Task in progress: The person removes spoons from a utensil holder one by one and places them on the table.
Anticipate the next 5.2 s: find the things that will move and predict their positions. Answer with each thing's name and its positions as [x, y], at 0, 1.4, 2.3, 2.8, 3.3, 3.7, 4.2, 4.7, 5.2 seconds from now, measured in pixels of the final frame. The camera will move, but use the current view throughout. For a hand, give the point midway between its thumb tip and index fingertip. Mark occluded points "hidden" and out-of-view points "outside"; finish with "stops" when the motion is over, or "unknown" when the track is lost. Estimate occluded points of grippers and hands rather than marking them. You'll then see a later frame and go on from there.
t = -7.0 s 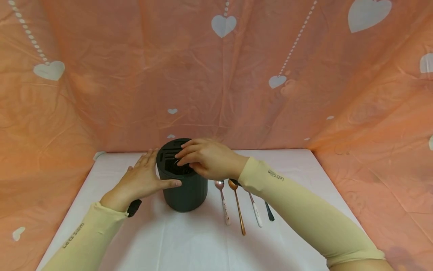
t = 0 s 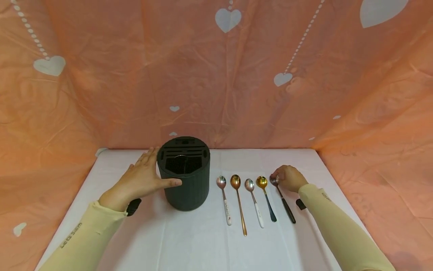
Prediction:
long all-silver spoon: [182, 159] [182, 159] [182, 159] [185, 158] [188, 158] [191, 157] [192, 156] [194, 156] [195, 155]
right hand: [274, 180] [242, 164] [192, 159] [176, 162] [183, 161] [193, 159] [193, 160] [196, 158] [195, 152]

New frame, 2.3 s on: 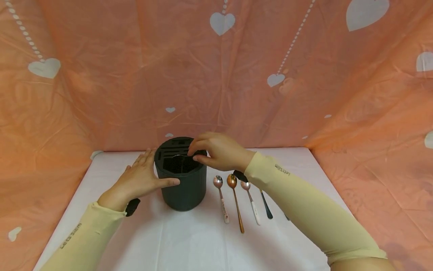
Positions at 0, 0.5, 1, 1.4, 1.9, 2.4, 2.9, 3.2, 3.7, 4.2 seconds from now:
long all-silver spoon: [179, 159] [182, 158] [186, 158] [188, 157] [190, 156] [191, 155] [193, 154] [194, 153] [203, 135] [237, 150]
right hand: [189, 158] [174, 161] [180, 160] [190, 159] [191, 160] [193, 158] [192, 151] [192, 145] [206, 117] [235, 119]

